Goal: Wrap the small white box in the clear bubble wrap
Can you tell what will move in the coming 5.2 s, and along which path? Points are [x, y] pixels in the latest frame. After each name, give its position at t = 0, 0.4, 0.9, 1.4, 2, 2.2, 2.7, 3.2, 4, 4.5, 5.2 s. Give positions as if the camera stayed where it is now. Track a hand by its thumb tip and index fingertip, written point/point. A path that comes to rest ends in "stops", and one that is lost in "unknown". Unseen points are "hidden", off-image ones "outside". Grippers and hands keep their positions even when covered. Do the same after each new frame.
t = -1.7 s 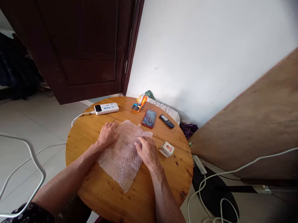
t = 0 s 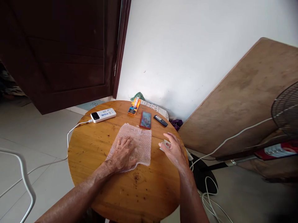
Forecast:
clear bubble wrap sheet: [132, 146] [133, 152] [128, 151] [128, 150] [129, 147] [129, 150] [132, 149] [132, 150] [132, 152] [128, 151] [130, 149]
small white box with red logo: [165, 146] [166, 148] [142, 141] [147, 142] [154, 140] [131, 145] [141, 135] [135, 144] stops
left hand: [135, 161]/[137, 148] [138, 169]/[138, 155] [135, 163]/[139, 147] [129, 148]/[132, 147] [140, 169]/[138, 148] [146, 155]/[144, 142] [135, 158]/[137, 148] [123, 146]/[129, 138] [127, 150]/[134, 139] stops
right hand: [162, 143]/[163, 134] [165, 151]/[165, 143] [144, 146]/[145, 135] [146, 145]/[149, 137] [158, 144]/[155, 139] [133, 149]/[131, 138] [139, 136]/[140, 133] [136, 149]/[136, 138] unknown

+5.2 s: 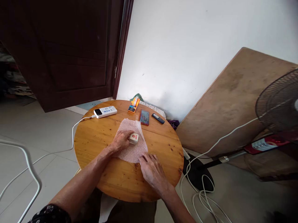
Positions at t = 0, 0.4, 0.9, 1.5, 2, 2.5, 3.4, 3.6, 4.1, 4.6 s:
clear bubble wrap sheet: [131, 142] [133, 134] [134, 133] [134, 137] [133, 133] [133, 134] [133, 132] [134, 132] [139, 132] [140, 138]
left hand: [127, 141]/[134, 133] [134, 145]/[134, 136] [133, 135]/[132, 136] [131, 139]/[132, 141] [131, 139]/[132, 140] [129, 136]/[128, 137] [121, 138]/[119, 139] [124, 136]/[121, 138] [129, 145]/[132, 145] [133, 143]/[135, 143]
right hand: [144, 163]/[140, 162] [146, 146]/[144, 149] [146, 136]/[145, 139] [146, 146]/[146, 149] [136, 146]/[134, 141] [135, 146]/[132, 140] [137, 145]/[130, 141] [137, 145]/[130, 140] [136, 147]/[134, 132] [149, 149]/[152, 144]

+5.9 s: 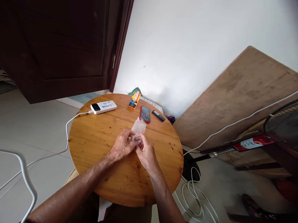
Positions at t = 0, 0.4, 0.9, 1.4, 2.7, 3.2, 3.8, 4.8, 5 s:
clear bubble wrap sheet: [138, 131] [138, 133] [140, 126] [137, 137] [137, 138] [139, 135] [140, 132] [139, 131] [138, 135]
left hand: [133, 142]/[135, 136] [133, 142]/[134, 138] [133, 141]/[135, 138] [135, 141]/[137, 139] [134, 144]/[140, 133] [133, 144]/[140, 138] [134, 144]/[141, 139] [134, 143]/[138, 137] [134, 141]/[135, 133]
right hand: [137, 146]/[136, 132] [147, 142]/[147, 134] [126, 140]/[124, 127] [137, 128]/[132, 125] [138, 131]/[135, 128] [142, 128]/[144, 127] [142, 129]/[141, 127] [139, 130]/[137, 129] [140, 134]/[136, 132]

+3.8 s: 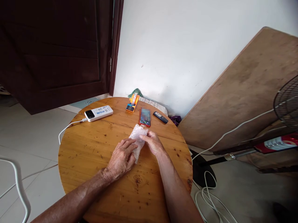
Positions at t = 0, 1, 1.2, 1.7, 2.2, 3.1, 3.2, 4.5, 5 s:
clear bubble wrap sheet: [137, 139] [136, 138] [135, 143] [132, 155] [130, 157] [133, 157] [133, 156] [132, 161] [135, 164]
small white box with red logo: hidden hidden hidden hidden hidden [132, 161] [132, 160] [132, 164] [134, 168]
left hand: [130, 154]/[139, 147] [132, 151]/[136, 144] [131, 150]/[131, 140] [131, 154]/[134, 146] [130, 157]/[134, 146] [134, 159]/[136, 148] [134, 159]/[136, 146] [135, 162]/[134, 143] [135, 167]/[138, 146]
right hand: [139, 136]/[139, 132] [136, 137]/[134, 136] [136, 142]/[133, 140] [136, 161]/[130, 153] [138, 162]/[129, 152] [135, 157]/[135, 144] [136, 156]/[135, 145] [139, 156]/[138, 144] [139, 152]/[136, 152]

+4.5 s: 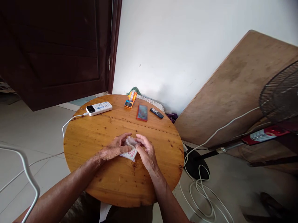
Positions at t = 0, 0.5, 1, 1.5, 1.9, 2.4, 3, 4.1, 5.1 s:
small white box with red logo: [130, 151] [132, 154] [131, 153] [129, 150] [128, 150] [127, 149] [127, 148] [130, 143] [128, 145]
left hand: [133, 148]/[132, 134] [133, 153]/[135, 136] [133, 150]/[135, 137] [131, 143]/[130, 135] [128, 145]/[130, 135] [126, 144]/[129, 136] [126, 143]/[128, 136] [126, 137]/[126, 131] [120, 136]/[122, 129]
right hand: [136, 145]/[136, 135] [137, 140]/[133, 140] [137, 140]/[134, 140] [134, 143]/[128, 141] [135, 144]/[130, 143] [133, 146]/[128, 145] [127, 152]/[126, 144] [132, 149]/[132, 134] [135, 145]/[133, 141]

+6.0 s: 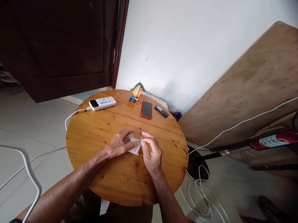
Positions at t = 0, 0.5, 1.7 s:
clear bubble wrap sheet: [134, 145] [138, 146] [138, 138]
left hand: [132, 144]/[134, 131] [136, 153]/[139, 133] [136, 146]/[135, 125]
right hand: [144, 142]/[141, 142] [154, 140]/[150, 139] [149, 122]/[149, 130]

